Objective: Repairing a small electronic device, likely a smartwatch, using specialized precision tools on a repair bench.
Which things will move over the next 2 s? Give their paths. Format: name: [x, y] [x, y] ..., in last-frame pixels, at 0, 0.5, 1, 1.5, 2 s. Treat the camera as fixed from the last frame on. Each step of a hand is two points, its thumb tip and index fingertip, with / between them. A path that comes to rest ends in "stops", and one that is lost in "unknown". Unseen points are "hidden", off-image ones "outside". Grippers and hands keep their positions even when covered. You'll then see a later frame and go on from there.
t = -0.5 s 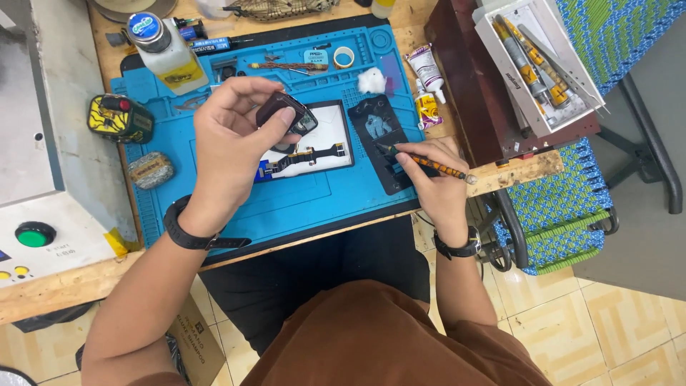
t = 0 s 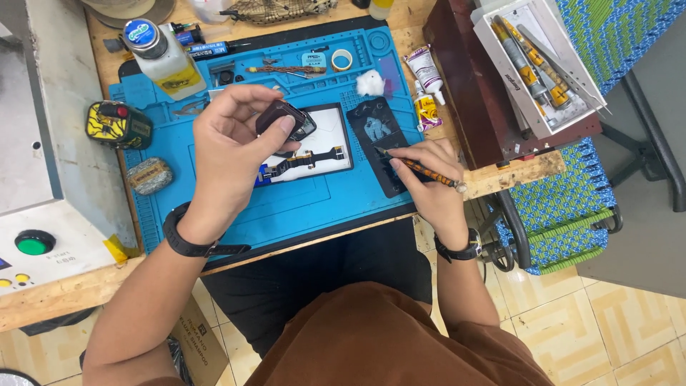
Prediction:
dark smartwatch body: [285, 121] [272, 130] [261, 139] [254, 135] [256, 134]
orange and black patterned precision knife: [424, 170] [478, 144] [390, 111] [373, 100] [378, 110]
left hand: [291, 121]/[278, 99] [285, 135]/[275, 109] [277, 148]/[269, 123] [272, 144]/[264, 116] [273, 143]/[265, 115]
right hand: [393, 161]/[391, 152] [432, 133]/[430, 124] [346, 126]/[328, 130] [328, 114]/[319, 123] [328, 122]/[316, 126]

